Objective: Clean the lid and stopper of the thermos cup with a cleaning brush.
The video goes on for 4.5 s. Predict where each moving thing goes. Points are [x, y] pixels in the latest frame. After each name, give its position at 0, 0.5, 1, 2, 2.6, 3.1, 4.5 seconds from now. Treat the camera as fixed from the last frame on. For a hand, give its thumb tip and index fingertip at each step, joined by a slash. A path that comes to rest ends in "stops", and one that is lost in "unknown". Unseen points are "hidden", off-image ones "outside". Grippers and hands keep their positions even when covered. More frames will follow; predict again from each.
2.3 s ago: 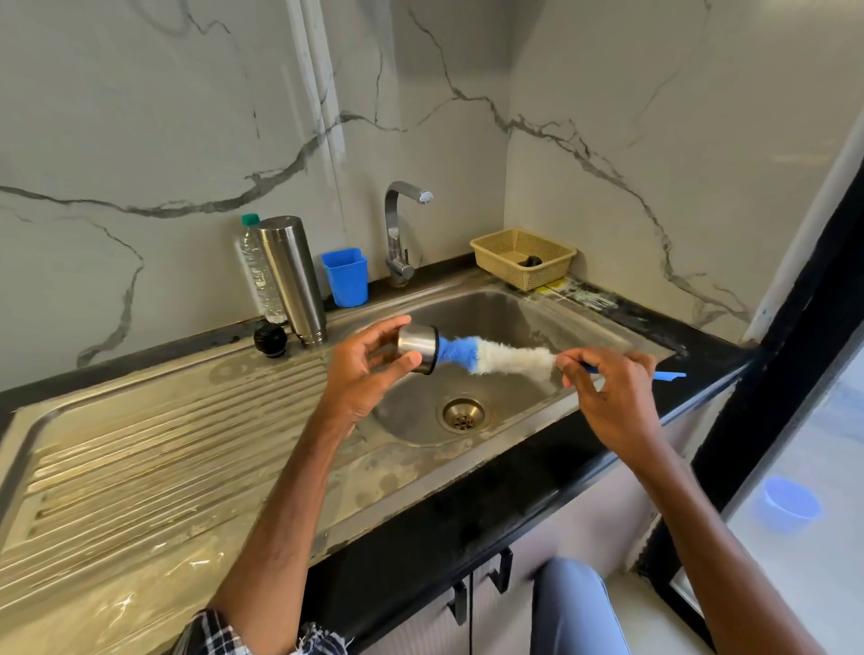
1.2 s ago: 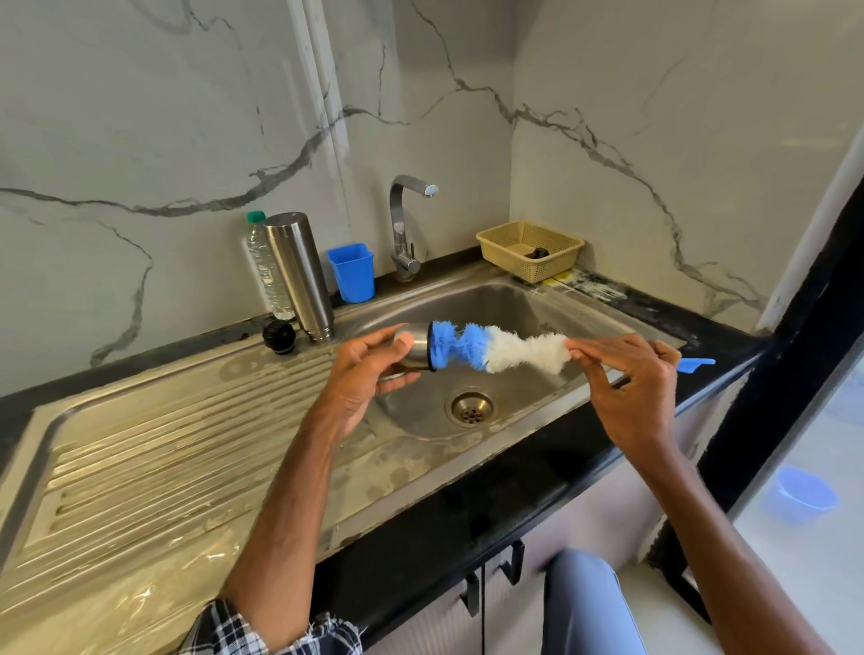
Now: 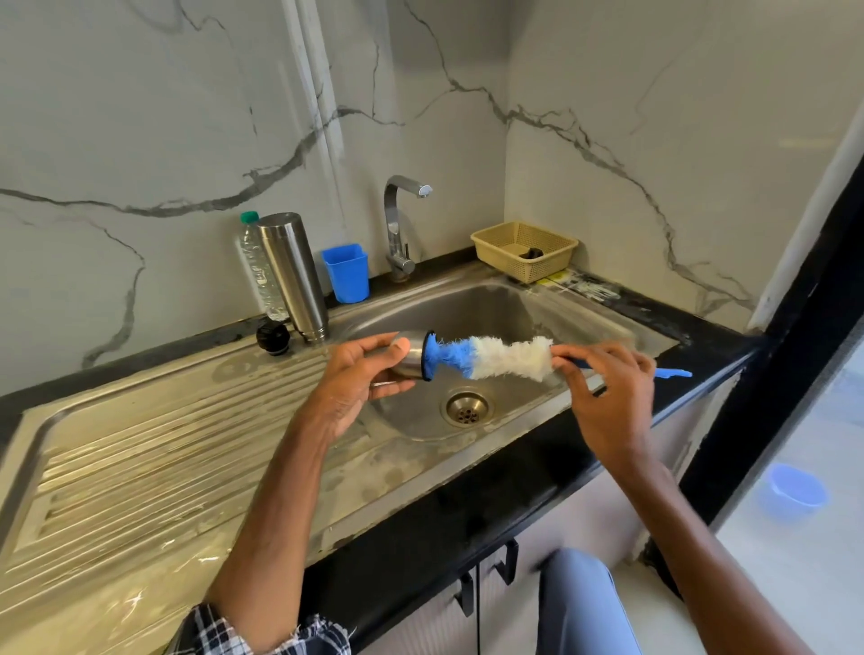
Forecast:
blue and white bottle brush: [532, 359] [534, 358] [538, 350] [527, 356] [541, 342] [537, 350] [532, 363]
left hand: [403, 348]/[406, 341] [399, 343]/[396, 328] [404, 344]/[399, 329] [404, 344]/[396, 326] [405, 344]/[393, 324] [412, 347]/[401, 329] [408, 351]/[401, 334]

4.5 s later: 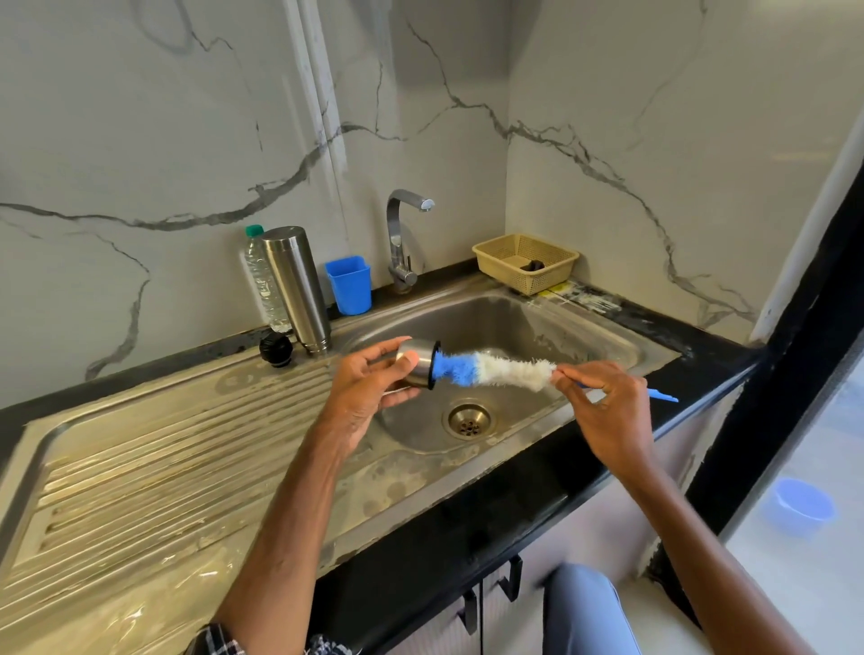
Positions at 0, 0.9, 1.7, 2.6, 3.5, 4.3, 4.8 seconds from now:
steel thermos lid: [419, 363] [404, 356] [468, 361] [442, 354] stops
blue and white bottle brush: [535, 374] [503, 356] [491, 322] [484, 338] stops
left hand: [410, 362]/[404, 345] [405, 349]/[399, 347] [465, 382]/[451, 346] [426, 360]/[433, 354] [428, 362]/[430, 351] [426, 356]/[429, 344] [428, 355]/[422, 342]
right hand: [559, 379]/[558, 364] [537, 358]/[523, 387] [474, 358]/[480, 386] [507, 365]/[480, 377] [495, 359]/[499, 401] stops

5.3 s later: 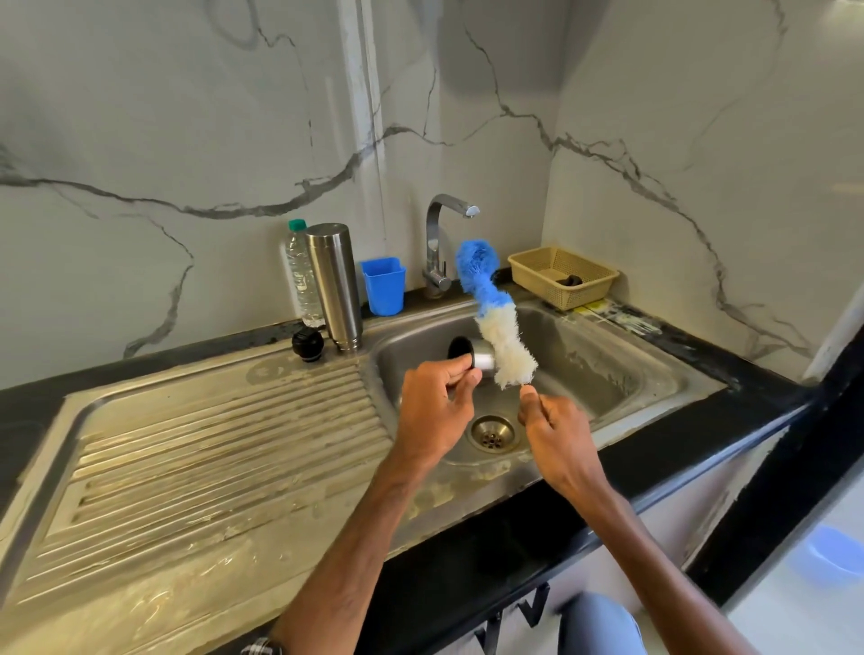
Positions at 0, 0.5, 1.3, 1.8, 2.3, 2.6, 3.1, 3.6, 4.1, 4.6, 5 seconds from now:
steel thermos lid: [473, 355] [464, 358] [464, 364] [467, 349] [461, 340] [456, 340] [480, 338] [473, 338] [487, 354] [473, 358] [477, 368]
blue and white bottle brush: [512, 359] [500, 362] [490, 358] [500, 346] [494, 340] [483, 337] [516, 328] [524, 364] [534, 365] [524, 370] [523, 368]
left hand: [475, 366]/[469, 349] [472, 369]/[471, 367] [452, 360]/[456, 355] [453, 361]/[453, 359] [451, 360]/[456, 356] [450, 361]/[460, 355] [458, 361]/[467, 351] [450, 357]/[462, 344] [461, 366]/[471, 351] [449, 368]/[465, 352] [445, 359]/[457, 347]
right hand: [520, 386]/[530, 434] [512, 388]/[517, 435] [505, 386]/[519, 434] [512, 380]/[522, 425] [508, 369]/[515, 417] [502, 367]/[506, 416] [525, 357]/[518, 404] [535, 394]/[531, 444] [542, 400]/[543, 459] [536, 401]/[553, 460] [536, 388]/[556, 440]

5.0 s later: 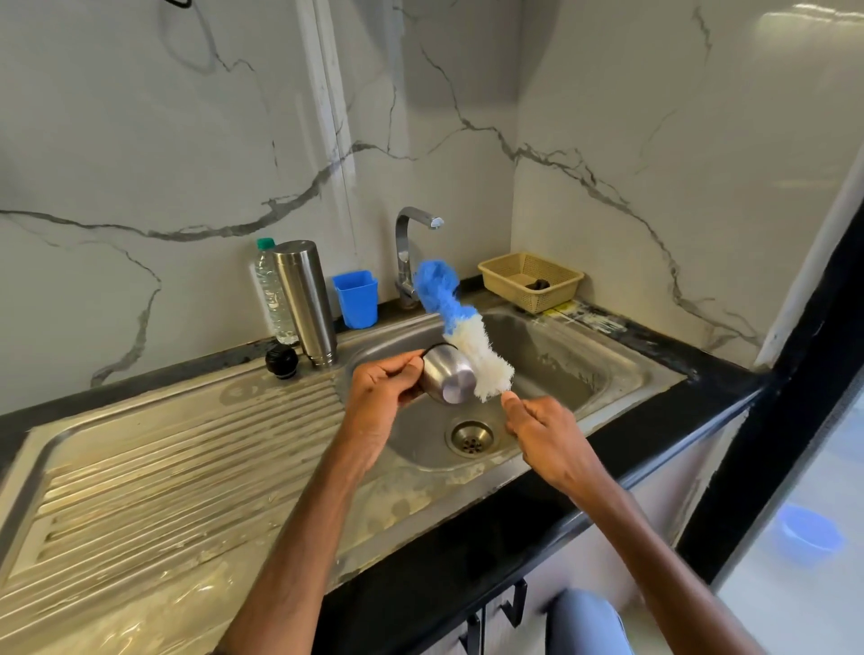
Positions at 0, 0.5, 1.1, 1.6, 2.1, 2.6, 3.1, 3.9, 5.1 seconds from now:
steel thermos lid: [447, 374] [459, 371] [426, 366] [424, 370] [421, 374] [411, 365] [406, 368] [333, 371] [236, 368]
blue and white bottle brush: [489, 371] [493, 369] [458, 373] [442, 383] [455, 370] [450, 371] [445, 374] [396, 309] [384, 315]
left hand: [415, 367]/[427, 355] [442, 367]/[442, 349] [431, 365]/[431, 371] [423, 376]/[421, 367] [422, 371]/[419, 354] [403, 366]/[397, 360] [393, 369]/[387, 355] [333, 380]/[334, 367] [264, 378]/[223, 361]
right hand: [502, 390]/[523, 439] [505, 389]/[517, 434] [474, 396]/[482, 443] [454, 409]/[464, 457] [469, 396]/[474, 441] [460, 399]/[463, 444] [454, 403]/[459, 449] [407, 329]/[405, 362] [386, 341]/[374, 370]

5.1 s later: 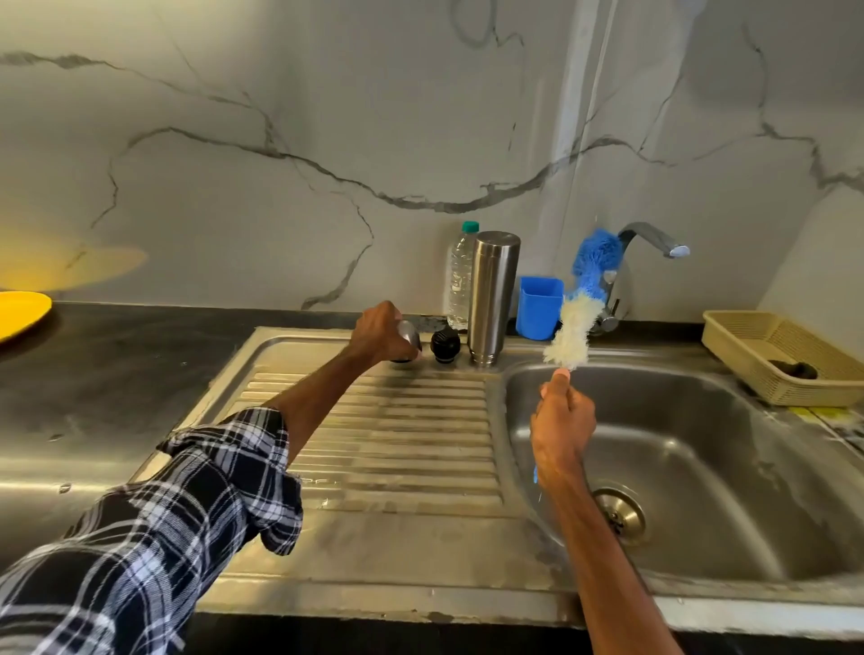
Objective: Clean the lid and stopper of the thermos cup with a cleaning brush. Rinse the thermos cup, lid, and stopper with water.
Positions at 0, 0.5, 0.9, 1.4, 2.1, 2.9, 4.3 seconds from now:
blue and white bottle brush: [570, 342] [565, 343] [602, 307] [636, 184] [578, 248] [571, 255] [579, 245]
steel thermos body: [491, 296] [491, 296] [491, 296] [491, 296] [492, 294] [491, 297] [635, 375]
left hand: [425, 356]/[397, 326] [423, 368]/[404, 331] [455, 320]/[437, 272] [526, 279]/[509, 228] [513, 269]/[515, 233] [510, 271]/[511, 236] [573, 365]/[571, 339]
right hand: [561, 371]/[536, 399] [559, 372]/[534, 395] [615, 335]/[610, 339] [680, 162]/[695, 152] [602, 212]/[598, 207] [576, 214]/[580, 212] [621, 347]/[657, 334]

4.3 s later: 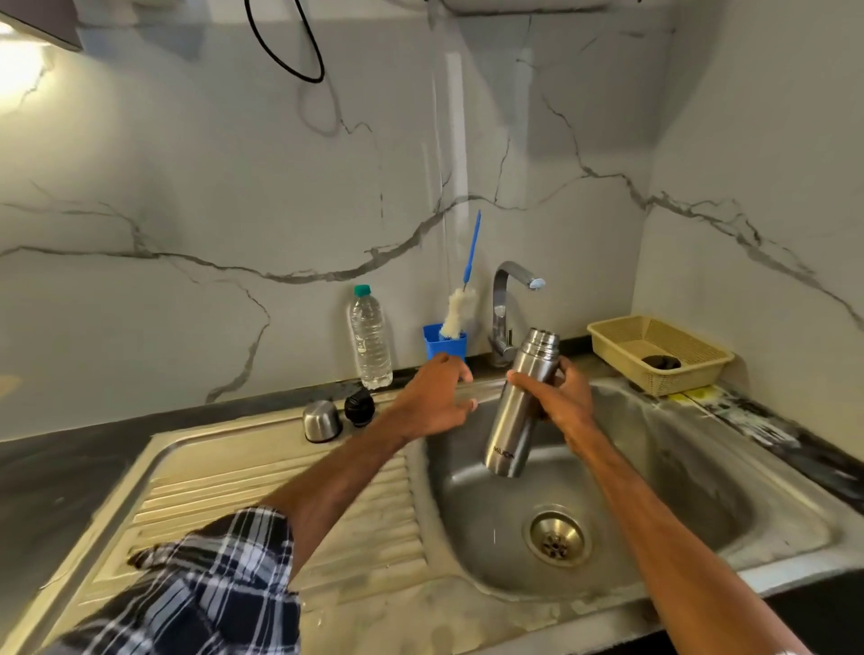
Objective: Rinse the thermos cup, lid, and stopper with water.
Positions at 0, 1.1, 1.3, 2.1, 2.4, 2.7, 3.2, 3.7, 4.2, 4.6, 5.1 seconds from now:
steel thermos body: [521, 404] [542, 424] [540, 425] [545, 408] [536, 426] [542, 425] [542, 422] [539, 417] [541, 418] [569, 397] [577, 393]
left hand: [474, 404]/[469, 380] [510, 332]/[503, 335] [508, 333]/[503, 336] [503, 352]/[492, 353] [477, 421]/[471, 402] [468, 429]/[465, 404] [460, 438]/[458, 403] [457, 438]/[457, 407] stops
right hand: [511, 378]/[542, 359] [518, 406]/[545, 384] [517, 407]/[543, 384] [520, 400]/[547, 377] [512, 407]/[539, 385] [516, 409]/[539, 384] [518, 411]/[542, 389] [515, 408]/[542, 387] [517, 410]/[543, 386] [541, 421]/[537, 370] [530, 437]/[526, 397]

